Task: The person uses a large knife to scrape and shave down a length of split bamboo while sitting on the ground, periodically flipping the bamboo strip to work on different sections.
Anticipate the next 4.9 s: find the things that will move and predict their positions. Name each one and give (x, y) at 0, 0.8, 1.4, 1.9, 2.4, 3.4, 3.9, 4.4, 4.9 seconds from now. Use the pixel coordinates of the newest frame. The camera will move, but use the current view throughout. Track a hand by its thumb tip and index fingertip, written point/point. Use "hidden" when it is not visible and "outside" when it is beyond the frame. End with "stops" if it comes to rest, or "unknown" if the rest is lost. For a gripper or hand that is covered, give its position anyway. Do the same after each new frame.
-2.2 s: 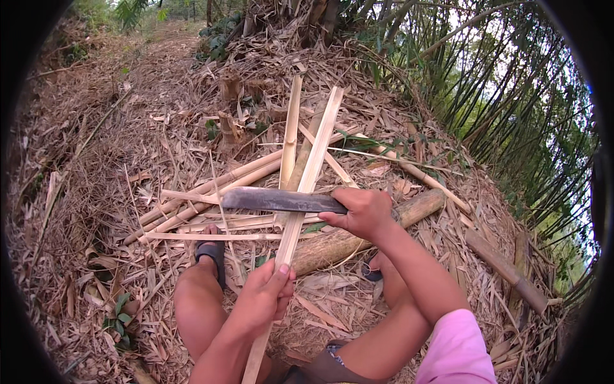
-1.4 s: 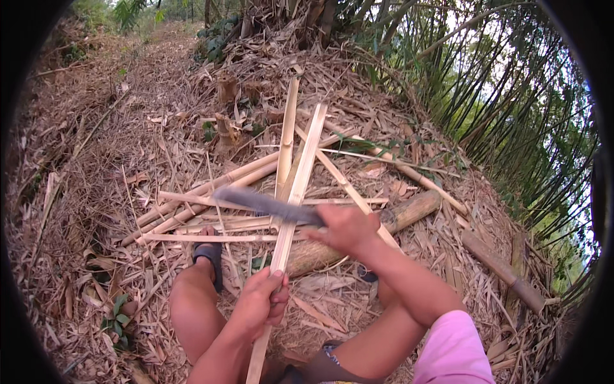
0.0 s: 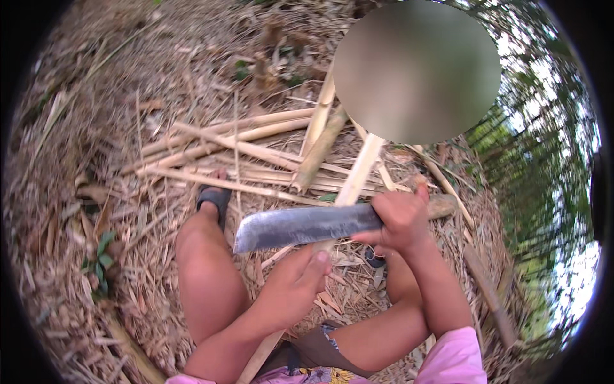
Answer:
large knife with reddish handle: (331, 223) (316, 184) (344, 169) (387, 141) (342, 205) (372, 118) (388, 163) (401, 160) (290, 248)
long split bamboo strip: (324, 245) (310, 222) (321, 218) (326, 222) (309, 247) (290, 258) (318, 250) (326, 250) (308, 222)
left hand: (330, 247)/(332, 265) (301, 249)/(303, 265) (312, 253)/(313, 270) (301, 269)/(299, 284) (283, 313)/(283, 321) (268, 315)/(273, 326) (309, 263)/(320, 273) (308, 270)/(317, 284) (290, 248)/(299, 261)
right hand: (356, 219)/(383, 202) (335, 194)/(364, 194) (363, 181)/(381, 185) (389, 157)/(401, 169) (368, 191)/(387, 187) (392, 139)/(388, 167) (365, 176)/(359, 191) (381, 170)/(369, 193) (302, 268)/(335, 246)

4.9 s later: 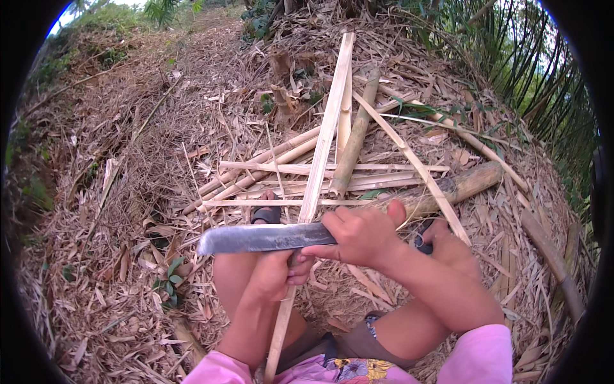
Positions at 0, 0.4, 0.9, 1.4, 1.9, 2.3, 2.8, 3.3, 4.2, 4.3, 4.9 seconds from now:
large knife with reddish handle: (297, 235) (301, 228) (300, 228) (309, 230) (297, 264) (332, 292) (328, 309) (327, 309) (332, 308) (337, 304) (411, 237)
long split bamboo strip: (308, 211) (302, 208) (300, 206) (302, 210) (308, 236) (340, 281) (337, 298) (338, 296) (339, 295) (339, 292) (326, 295)
left hand: (298, 235)/(306, 245) (294, 237)/(305, 246) (284, 236)/(299, 254) (286, 242)/(301, 268) (289, 256)/(308, 277) (330, 293)/(336, 306) (328, 302)/(332, 316) (328, 301)/(332, 314) (330, 301)/(335, 312) (330, 302)/(336, 311) (316, 305)/(323, 315)
right hand: (309, 249)/(341, 229) (323, 227)/(353, 203) (312, 240)/(348, 223) (322, 236)/(355, 214) (305, 281)/(334, 259) (335, 303)/(358, 293) (332, 318)/(353, 311) (332, 319)/(354, 311) (337, 314)/(360, 306) (339, 312)/(362, 303) (390, 253)/(404, 262)

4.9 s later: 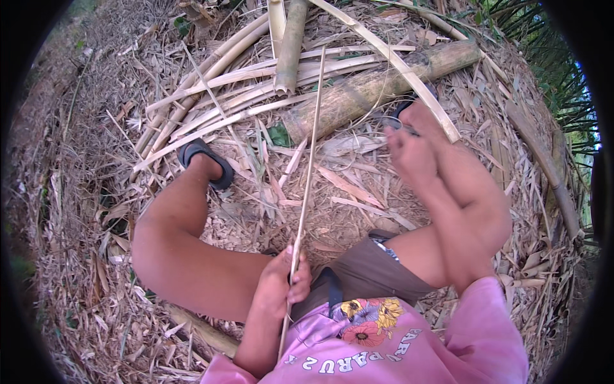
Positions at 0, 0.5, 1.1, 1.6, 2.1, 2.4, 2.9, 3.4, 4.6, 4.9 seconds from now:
large knife with reddish handle: (393, 125) (294, 238) (311, 233) (322, 176) (329, 130) (331, 125) (387, 39) (281, 114) (270, 145) (270, 174)
long split bamboo strip: (302, 221) (299, 200) (308, 199) (300, 198) (304, 206) (302, 207) (258, 200) (265, 65) (263, 115) (264, 130)
left hand: (293, 237)/(306, 249) (282, 219)/(298, 230) (293, 226)/(312, 246) (288, 228)/(302, 242) (285, 257)/(300, 274) (279, 275)/(296, 289) (245, 236)/(270, 244) (240, 123)/(292, 137) (245, 166)/(274, 180) (254, 172)/(273, 185)
right hand: (371, 148)/(389, 156) (303, 249)/(340, 218) (317, 243)/(354, 209) (338, 184)/(373, 167) (348, 139)/(376, 125) (351, 112)/(373, 106) (398, 37)/(394, 81) (310, 145)/(358, 118) (287, 151)/(336, 123) (278, 189)/(325, 143)

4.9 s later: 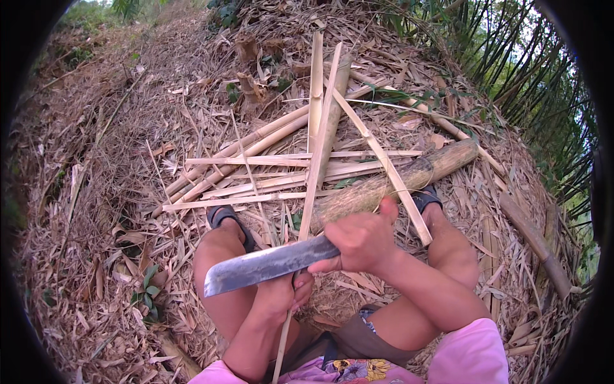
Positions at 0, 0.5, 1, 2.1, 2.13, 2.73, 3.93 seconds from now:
large knife with reddish handle: (305, 252) (319, 221) (323, 180) (327, 193) (329, 183) (356, 140) (367, 167)
long split bamboo strip: (306, 221) (303, 218) (304, 219) (318, 222) (318, 221) (302, 255) (198, 126)
left hand: (293, 249)/(305, 260) (291, 235)/(305, 252) (291, 237)/(307, 252) (297, 258)/(310, 276) (296, 260)/(308, 278) (277, 316)/(288, 333) (204, 124)/(216, 128)
right hand: (310, 263)/(345, 237) (325, 230)/(358, 205) (326, 208)/(358, 199) (343, 179)/(369, 175) (346, 173)/(371, 172) (374, 141)/(388, 157) (351, 341)/(360, 281)

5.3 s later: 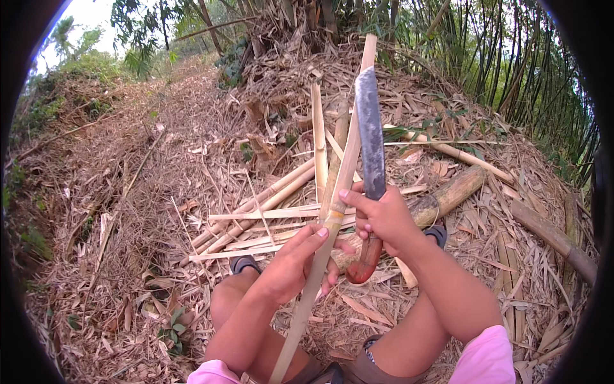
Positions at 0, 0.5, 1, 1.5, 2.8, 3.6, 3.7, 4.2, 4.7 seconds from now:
large knife with reddish handle: (374, 173) (307, 219) (307, 201) (317, 176) (319, 167) (318, 190) (302, 212) (304, 226) (305, 215)
long split bamboo strip: (335, 216) (308, 202) (303, 215) (298, 212) (299, 215) (268, 200) (246, 199) (186, 212) (174, 249)
left hand: (325, 231)/(337, 234) (299, 234)/(311, 250) (299, 235)/(306, 249) (294, 237)/(302, 253) (296, 237)/(305, 252) (267, 217)/(281, 220) (248, 207)/(262, 206) (187, 219)/(195, 207) (182, 266)/(165, 245)
right hand: (343, 193)/(350, 196) (314, 234)/(347, 220) (306, 224)/(344, 212) (322, 200)/(353, 197) (317, 195)/(351, 192) (309, 206)/(332, 223) (290, 236)/(309, 249) (290, 260)/(297, 259) (307, 250)/(316, 246)

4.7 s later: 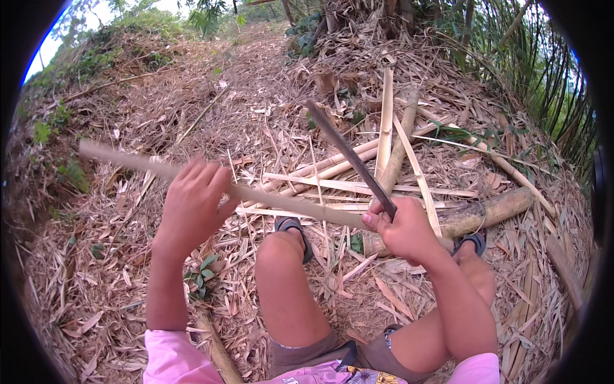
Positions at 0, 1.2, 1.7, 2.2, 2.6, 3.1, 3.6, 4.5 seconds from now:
large knife with reddish handle: (371, 184) (334, 220) (321, 236) (329, 226) (334, 223) (343, 212) (436, 127) (380, 162)
long split bamboo strip: (235, 190) (351, 199) (342, 200) (341, 198) (342, 200) (352, 194) (343, 195) (343, 202)
left hand: (239, 209)/(226, 185) (333, 200)/(344, 205) (326, 208)/(335, 220) (326, 200)/(340, 211) (326, 198)/(339, 210) (332, 210)/(342, 230) (324, 209)/(341, 222) (327, 221)/(336, 238)
right hand: (366, 218)/(373, 217) (338, 232)/(372, 228) (328, 246)/(362, 234) (330, 236)/(369, 221) (335, 233)/(374, 216) (340, 221)/(379, 206) (425, 138)/(435, 164) (388, 169)/(413, 182)

